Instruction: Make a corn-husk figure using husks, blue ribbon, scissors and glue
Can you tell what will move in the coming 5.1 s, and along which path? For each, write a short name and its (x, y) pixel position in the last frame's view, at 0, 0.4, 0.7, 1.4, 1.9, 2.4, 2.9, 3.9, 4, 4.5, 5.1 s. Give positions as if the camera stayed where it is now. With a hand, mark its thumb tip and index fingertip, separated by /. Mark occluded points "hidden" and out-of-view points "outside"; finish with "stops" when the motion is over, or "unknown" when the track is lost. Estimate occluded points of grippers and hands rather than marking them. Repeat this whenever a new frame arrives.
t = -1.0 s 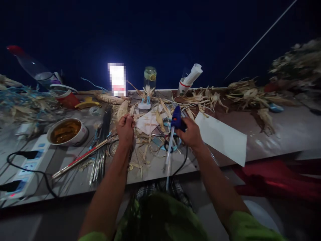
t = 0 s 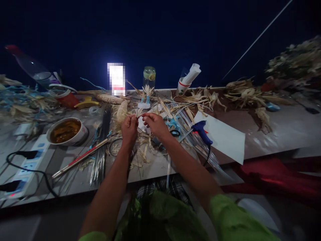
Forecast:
small rolled corn-husk piece: (139, 116) (138, 116) (137, 117) (137, 118) (138, 119) (139, 118) (144, 116) (140, 117) (140, 117) (139, 123) (136, 122)
left hand: (135, 116)/(137, 118) (136, 116)/(137, 119) (135, 117)/(136, 118) (136, 117)/(136, 119) (137, 118)/(139, 119) (139, 120)/(141, 120) (142, 122)/(146, 116) (140, 117)/(141, 117) (140, 117)/(141, 117) (135, 116)/(135, 119) (138, 118)/(140, 119)
right hand: (145, 117)/(142, 117) (139, 117)/(137, 116) (139, 120)/(136, 115) (140, 122)/(136, 116) (140, 117)/(139, 117) (140, 118)/(140, 119) (144, 115)/(145, 116) (139, 117)/(143, 120) (139, 117)/(143, 120) (147, 112)/(148, 113) (164, 105)/(163, 107)

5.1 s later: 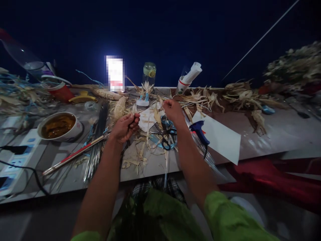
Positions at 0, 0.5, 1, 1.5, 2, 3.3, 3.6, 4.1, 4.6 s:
broad dried corn husk: (157, 116) (156, 113) (149, 109) (157, 114) hidden (159, 113) stops
thin corn-husk strip: hidden hidden hidden hidden (146, 119) (160, 101) (160, 101) (150, 109) (140, 109)
left hand: (136, 115)/(138, 117) (139, 117)/(140, 118) (145, 120)/(141, 119) (138, 116)/(137, 117) (140, 117)/(139, 118) (142, 118)/(141, 117) (141, 116)/(141, 115) (145, 120)/(142, 120) (142, 117)/(138, 118)
right hand: (163, 103)/(162, 105) (159, 110)/(159, 112) (151, 107)/(152, 109) (154, 113)/(155, 117) (144, 118)/(149, 122) (165, 93)/(166, 103) (158, 101)/(159, 109) (152, 104)/(153, 112) (139, 109)/(141, 117)

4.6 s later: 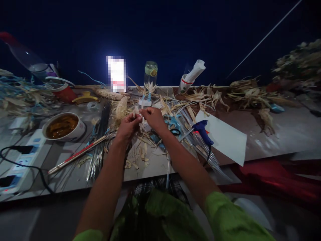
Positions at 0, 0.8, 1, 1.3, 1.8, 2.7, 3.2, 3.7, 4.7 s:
thin corn-husk strip: (141, 109) (130, 108) (131, 107) (132, 108) stops
right hand: (141, 109)/(143, 117) (168, 142)/(166, 132) (167, 143)/(166, 131) (166, 143)/(165, 131) (165, 143)/(165, 130) (167, 147)/(164, 133) (168, 147)/(164, 133) (168, 143)/(165, 131) (166, 147)/(163, 134)

